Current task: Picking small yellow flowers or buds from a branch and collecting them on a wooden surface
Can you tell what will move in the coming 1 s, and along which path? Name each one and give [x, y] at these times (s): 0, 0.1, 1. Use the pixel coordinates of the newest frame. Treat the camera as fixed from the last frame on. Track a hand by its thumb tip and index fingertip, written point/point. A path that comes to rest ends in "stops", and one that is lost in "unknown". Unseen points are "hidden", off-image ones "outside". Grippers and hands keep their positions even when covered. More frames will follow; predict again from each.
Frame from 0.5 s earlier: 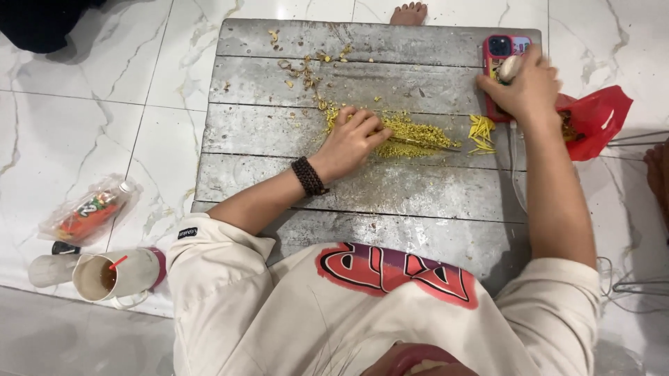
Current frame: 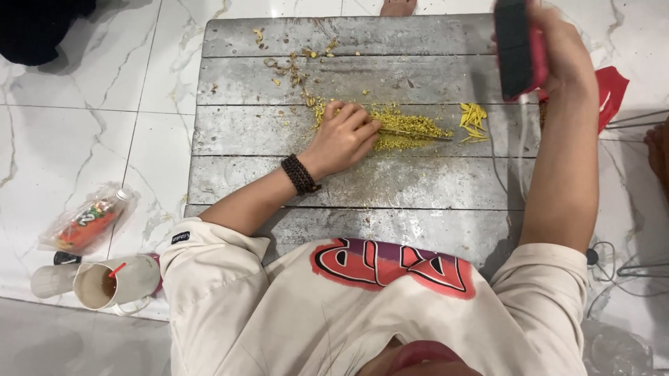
smartphone in red case: [520, 48] [532, 44] [557, 44]
right hand: [535, 5]/[513, 17] [536, 8]/[515, 18] outside/[530, 5]

